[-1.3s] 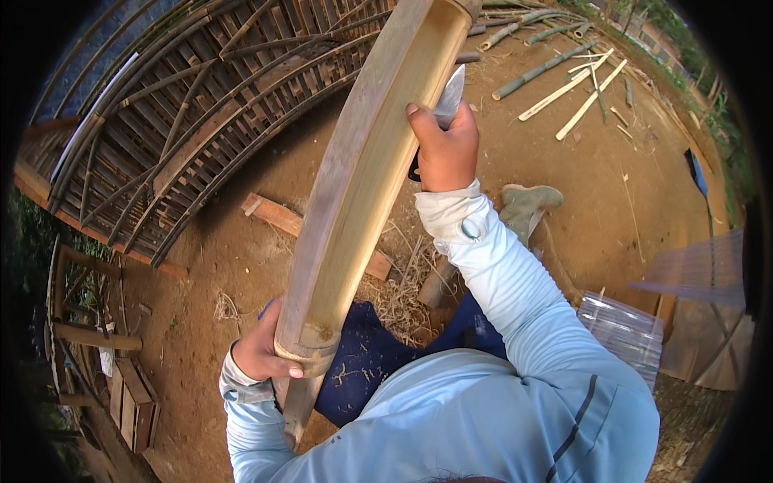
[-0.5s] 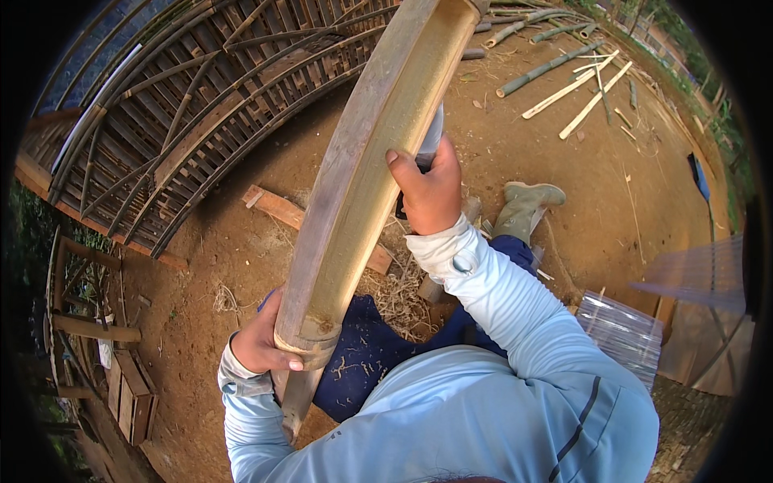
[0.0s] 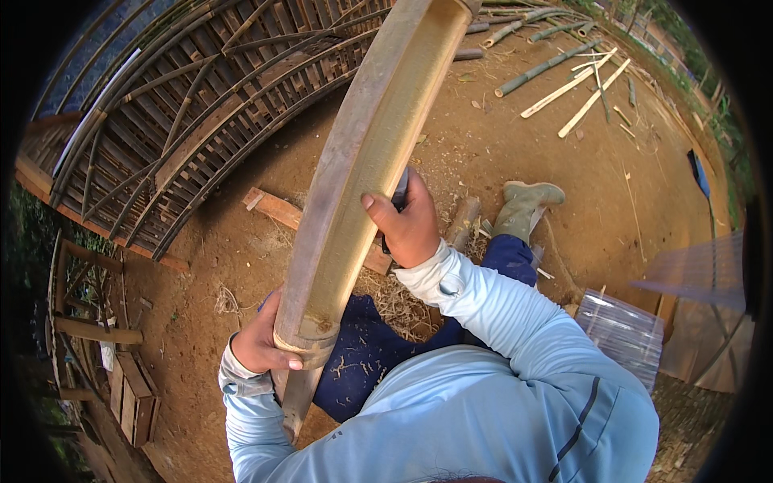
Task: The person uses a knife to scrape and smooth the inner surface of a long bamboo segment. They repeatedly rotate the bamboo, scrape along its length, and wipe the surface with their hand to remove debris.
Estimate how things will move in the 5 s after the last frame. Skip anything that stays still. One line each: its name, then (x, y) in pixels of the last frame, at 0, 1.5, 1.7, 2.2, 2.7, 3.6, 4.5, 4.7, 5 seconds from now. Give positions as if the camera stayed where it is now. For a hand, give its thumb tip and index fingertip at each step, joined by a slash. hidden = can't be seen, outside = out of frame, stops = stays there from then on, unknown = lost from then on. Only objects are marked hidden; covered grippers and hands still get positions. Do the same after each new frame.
long hollowed bamboo segment: (358, 181) (285, 267) (250, 276) (230, 288) (347, 215) (369, 184) (363, 190) (372, 180) (379, 176)
knife with dark handle: (400, 196) (393, 307) (382, 366) (442, 284) (465, 268) (320, 278) (295, 277) (278, 271) (284, 281)
small dark sandpaper piece: hidden hidden hidden hidden hidden hidden hidden (499, 87) (467, 105)
left hand: (299, 369)/(301, 282) (287, 324)/(269, 263) (253, 326)/(237, 266) (235, 338)/(216, 280) (326, 318)/(307, 253) (299, 366)/(305, 292) (307, 315)/(312, 300) (295, 314)/(307, 298) (304, 323)/(317, 306)
right hand: (364, 198)/(374, 169) (382, 340)/(372, 309) (384, 381)/(352, 363) (440, 294)/(443, 288) (459, 274)/(448, 261) (315, 281)/(337, 277) (377, 154)/(371, 162) (499, 90)/(490, 71) (500, 104)/(467, 67)

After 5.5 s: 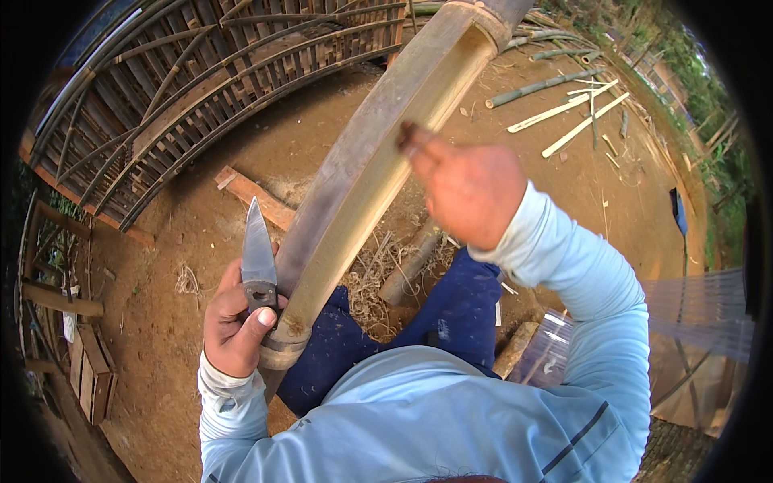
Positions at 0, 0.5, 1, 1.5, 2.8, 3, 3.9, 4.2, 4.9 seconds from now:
long hollowed bamboo segment: (360, 175) (358, 177) (364, 175) (353, 170) (339, 162) (342, 164) (343, 191) stops
knife with dark handle: (258, 272) (258, 270) (242, 261) (238, 255) (222, 235) (220, 239) (239, 245) stops
small dark sandpaper piece: (406, 135) (413, 134) (457, 50) (431, 62) (424, 50) (424, 27) hidden hidden hidden
left hand: (274, 315)/(283, 299) (270, 313)/(281, 298) (255, 304)/(272, 295) (248, 296)/(264, 291) (229, 274)/(249, 273) (228, 277)/(247, 274) (241, 285)/(261, 283) stops
right hand: (436, 170)/(415, 149) (456, 143)/(425, 130) (478, 81)/(454, 62) (450, 102)/(438, 74) (467, 86)/(436, 54) (476, 53)/(431, 27) (479, 60)/(464, 51) (495, 67)/(485, 62) (485, 78)/(487, 74)

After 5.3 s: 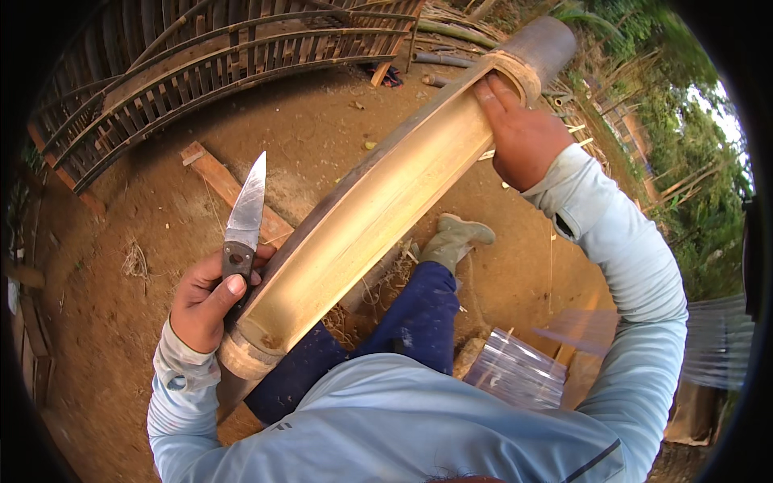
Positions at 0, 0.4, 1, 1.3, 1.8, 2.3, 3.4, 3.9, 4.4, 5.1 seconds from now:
long hollowed bamboo segment: (377, 203) (352, 192) (366, 195) (357, 206) (335, 210) (291, 197) (280, 227) (258, 238) (252, 244) (247, 247)
knife with dark handle: (242, 235) (219, 225) (216, 223) (191, 240) (167, 342) (163, 344) hidden (163, 357) stops
small dark sandpaper piece: hidden (418, 117) (433, 105) (440, 99) (452, 91) (409, 62) (348, 156) (289, 232) (267, 274) (232, 331)
left hand: (239, 279)/(255, 280) (225, 264)/(238, 267) (222, 261)/(237, 248) (194, 281)/(183, 235) (238, 400)/(184, 352) (185, 381)/(174, 358) unknown
right hand: (510, 132)/(487, 85) (450, 175)/(419, 120) (488, 131)/(481, 108) (482, 127)/(469, 107) (464, 110)/(450, 90) (421, 85)/(409, 61) (367, 191)/(353, 171) (318, 259)/(309, 252) (296, 297)/(276, 285) (267, 341)/(249, 341)

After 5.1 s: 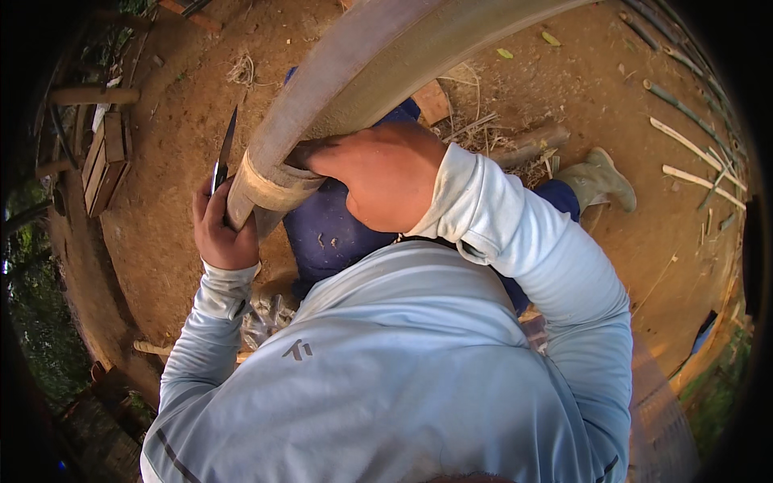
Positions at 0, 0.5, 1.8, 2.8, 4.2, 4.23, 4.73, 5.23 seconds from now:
long hollowed bamboo segment: (362, 66) (358, 63) (364, 57) (386, 54) (463, 7) (465, 6) (453, 5) (442, 7)
small dark sandpaper piece: (302, 153) (295, 149) (315, 143) (513, 3) hidden hidden outside (330, 121)
right hand: (339, 179)/(319, 172) (329, 197)/(318, 177) (358, 172)/(343, 162) (521, 49)/(501, 15) unknown

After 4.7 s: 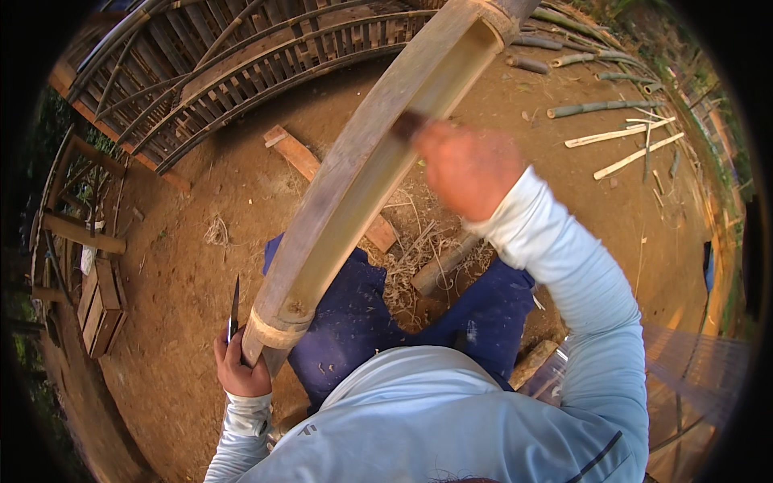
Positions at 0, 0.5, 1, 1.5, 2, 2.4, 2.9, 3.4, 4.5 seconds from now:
long hollowed bamboo segment: (365, 163) (360, 161) (348, 183) (341, 202) (339, 206) (339, 208) (339, 210) (337, 214) (332, 212)
small dark sandpaper piece: (408, 126) (306, 275) (324, 254) (353, 213) (297, 287) (302, 281) (294, 304) stops
right hand: (441, 150)/(417, 131) (336, 295)/(328, 273) (350, 275)/(342, 252) (377, 253)/(361, 233) (332, 306)/(308, 289) (336, 303)/(316, 289) (329, 310)/(311, 298) (330, 313)/(312, 302) (329, 322)/(303, 301)

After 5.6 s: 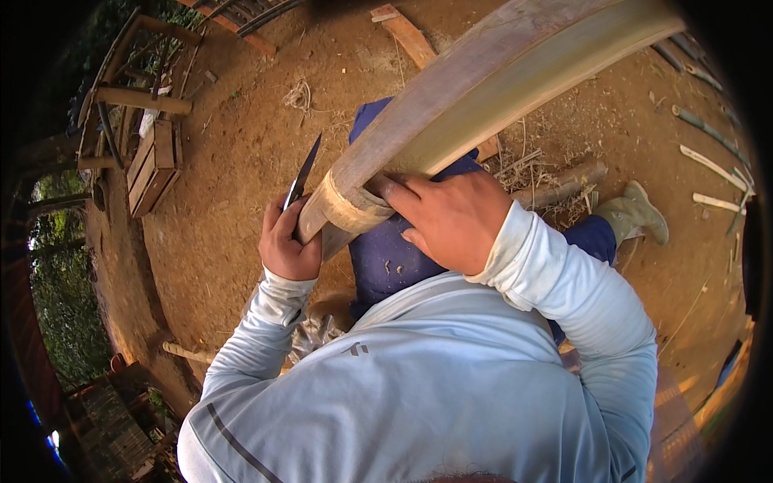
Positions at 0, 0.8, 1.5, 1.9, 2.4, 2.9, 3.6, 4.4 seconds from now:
long hollowed bamboo segment: (459, 97) (459, 91) (461, 94) (462, 92) (464, 92) (462, 84) (464, 62) (456, 65)
knife with dark handle: (300, 184) (299, 183) (298, 185) (298, 184) (299, 183) (299, 179) (215, 213) (286, 299)
small dark sandpaper piece: (376, 184) (388, 174) (443, 142) (405, 176) hidden hidden hidden hidden
right hand: (411, 210)/(381, 179) (427, 222)/(400, 172) (460, 198)/(453, 156) (424, 229)/(423, 180) (598, 89)/(622, 33) (569, 55)/(566, 33) (511, 48)/(507, 29) (513, 54)/(499, 35)

